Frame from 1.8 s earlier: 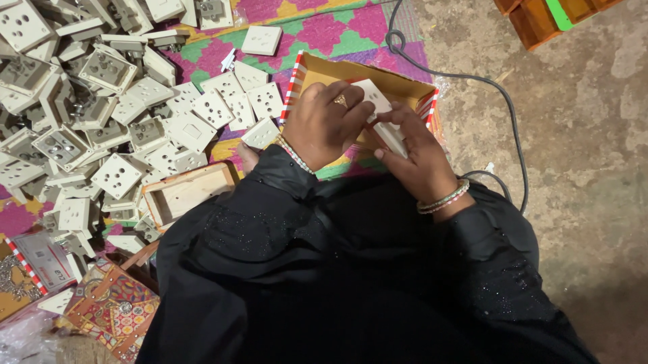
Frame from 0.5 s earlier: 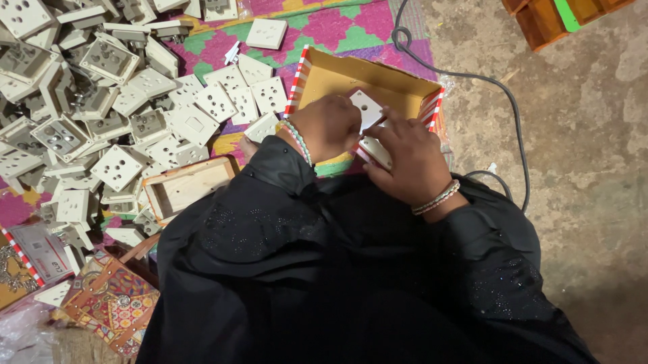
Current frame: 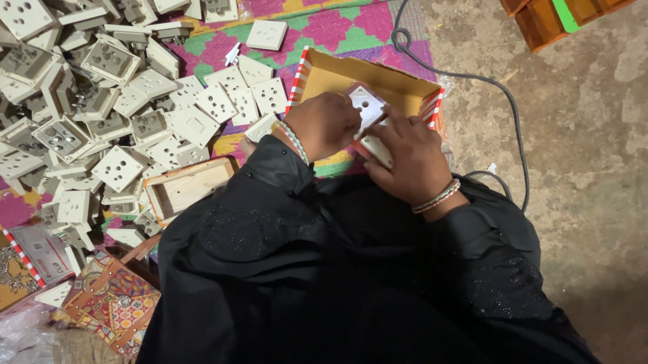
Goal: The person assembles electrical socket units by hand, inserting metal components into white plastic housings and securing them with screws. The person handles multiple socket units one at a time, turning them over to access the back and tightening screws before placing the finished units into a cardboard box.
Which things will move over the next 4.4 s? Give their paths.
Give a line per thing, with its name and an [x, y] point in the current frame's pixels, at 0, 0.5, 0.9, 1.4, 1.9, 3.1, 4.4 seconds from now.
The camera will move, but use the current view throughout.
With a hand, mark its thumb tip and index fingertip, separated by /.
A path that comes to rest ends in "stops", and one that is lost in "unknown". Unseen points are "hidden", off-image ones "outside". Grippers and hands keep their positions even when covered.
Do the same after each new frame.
red-brown panel with white socket and switch: [372, 125] [370, 127] [368, 133] [366, 131] [378, 120] [435, 91] [388, 115]
left hand: [352, 132]/[351, 128] [353, 141]/[357, 120] [351, 140]/[355, 133] [338, 106]/[340, 109] [318, 94]/[320, 93] [325, 110]/[329, 109] [361, 116]/[364, 110]
right hand: [370, 167]/[369, 132] [367, 166]/[367, 134] [365, 167]/[366, 132] [363, 168]/[363, 133] [376, 158]/[380, 120] [421, 128]/[435, 89] [384, 157]/[384, 116]

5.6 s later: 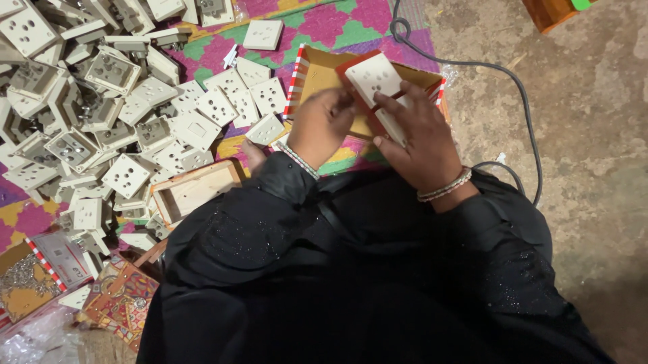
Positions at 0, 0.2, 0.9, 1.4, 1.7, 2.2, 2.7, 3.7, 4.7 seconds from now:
red-brown panel with white socket and switch: [385, 101] [386, 100] [395, 85] [391, 91] [378, 99] [370, 110] [369, 110] [370, 112] [395, 93]
left hand: [352, 109]/[351, 94] [352, 112]/[351, 95] [323, 89]/[322, 89] [330, 90]/[327, 84] [341, 85]/[335, 85] [361, 104]/[359, 95] [362, 102]/[362, 94] [367, 106]/[363, 95] [319, 95]/[319, 95]
right hand: [377, 142]/[377, 96] [380, 140]/[380, 94] [413, 112]/[404, 76] [416, 107]/[401, 79] [409, 108]/[387, 86] [395, 118]/[369, 93] [394, 118]/[369, 97] [394, 120]/[369, 96] [415, 103]/[406, 80]

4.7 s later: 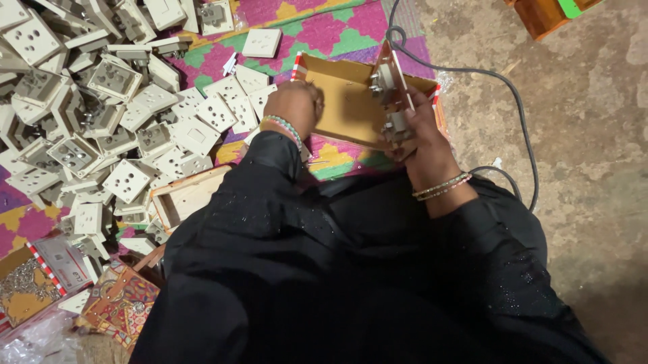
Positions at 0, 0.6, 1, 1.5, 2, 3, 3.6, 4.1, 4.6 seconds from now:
red-brown panel with white socket and switch: [393, 99] [392, 97] [382, 109] [372, 117] stops
left hand: [318, 101]/[318, 101] [320, 98]/[318, 98] [340, 87]/[337, 86] [359, 108]/[360, 97] [361, 108]/[363, 98] [362, 114]/[365, 103] [370, 118]/[370, 106] [357, 125]/[371, 117] [360, 126]/[376, 115]
right hand: [412, 109]/[403, 87] [409, 111]/[402, 87] [403, 114]/[389, 96] [393, 124]/[372, 101] stops

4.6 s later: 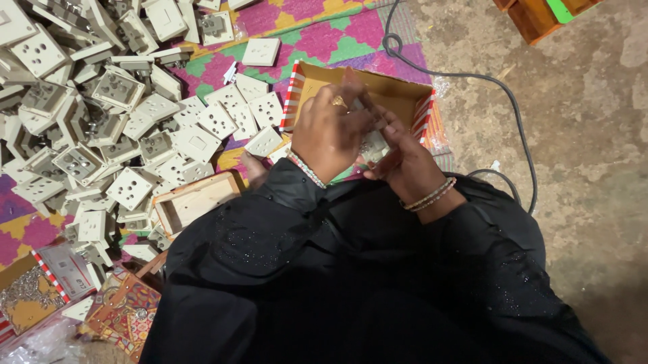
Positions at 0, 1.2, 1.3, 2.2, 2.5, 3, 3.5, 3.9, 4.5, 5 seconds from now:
red-brown panel with white socket and switch: [369, 121] [400, 101] [399, 101] [392, 100] [394, 100] [392, 100] [373, 105] [369, 106] [366, 109] [365, 111]
left hand: [356, 129]/[372, 118] [310, 100]/[308, 98] [314, 96]/[311, 94] [316, 108]/[314, 106] [313, 108]/[310, 106] [315, 104]/[311, 101] [350, 115]/[346, 110] [368, 120]/[366, 115] [364, 119]/[364, 112] [364, 117]/[366, 111]
right hand: [389, 126]/[369, 106] [426, 106]/[408, 85] [424, 105]/[405, 86] [423, 104]/[402, 87] [424, 105]/[402, 86] [425, 103]/[399, 85] [395, 117]/[382, 99] [392, 121]/[384, 106] [391, 126]/[381, 113] [391, 126]/[381, 115]

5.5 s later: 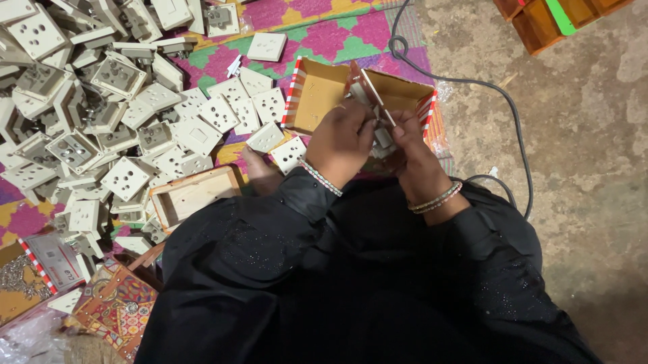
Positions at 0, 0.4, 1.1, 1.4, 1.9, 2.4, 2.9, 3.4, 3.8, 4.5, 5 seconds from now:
red-brown panel with white socket and switch: [372, 114] [372, 116] [372, 116] [371, 116] [371, 117] [371, 117] [374, 116] [374, 115] [375, 116] [390, 108] [408, 98]
left hand: [373, 122]/[371, 118] [368, 131]/[371, 123] [376, 124]/[370, 121] [376, 125]/[374, 116] [374, 125]/[371, 120] [360, 125]/[369, 116] [362, 128]/[371, 119] [365, 132]/[375, 117] [371, 132]/[381, 118] [316, 95]/[319, 88] [318, 107]/[316, 103]
right hand: [400, 127]/[386, 117] [396, 128]/[384, 118] [396, 129]/[384, 119] [397, 129]/[385, 119] [397, 129]/[384, 120] [396, 129]/[383, 121] [400, 126]/[385, 117] [399, 127]/[386, 119] [399, 126]/[386, 117] [411, 119]/[402, 108] [423, 110]/[418, 98]

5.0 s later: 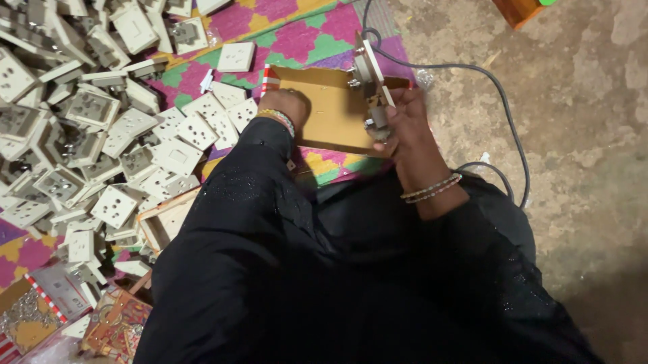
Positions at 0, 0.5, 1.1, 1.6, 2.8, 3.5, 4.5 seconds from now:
red-brown panel with white socket and switch: [374, 92] [366, 96] [359, 97] [340, 115] [321, 119] [310, 143] [313, 142]
left hand: [295, 107]/[293, 104] [294, 105]/[289, 98] [316, 156]/[310, 155] [329, 158]/[317, 152] [315, 134]/[319, 134] [327, 149]/[322, 143] [328, 150]/[327, 144]
right hand: [389, 103]/[385, 90] [407, 91]/[371, 88] [408, 93]/[360, 88] [363, 123]/[363, 114] [326, 172]/[335, 151] [355, 135]/[347, 129] [355, 138]/[346, 130]

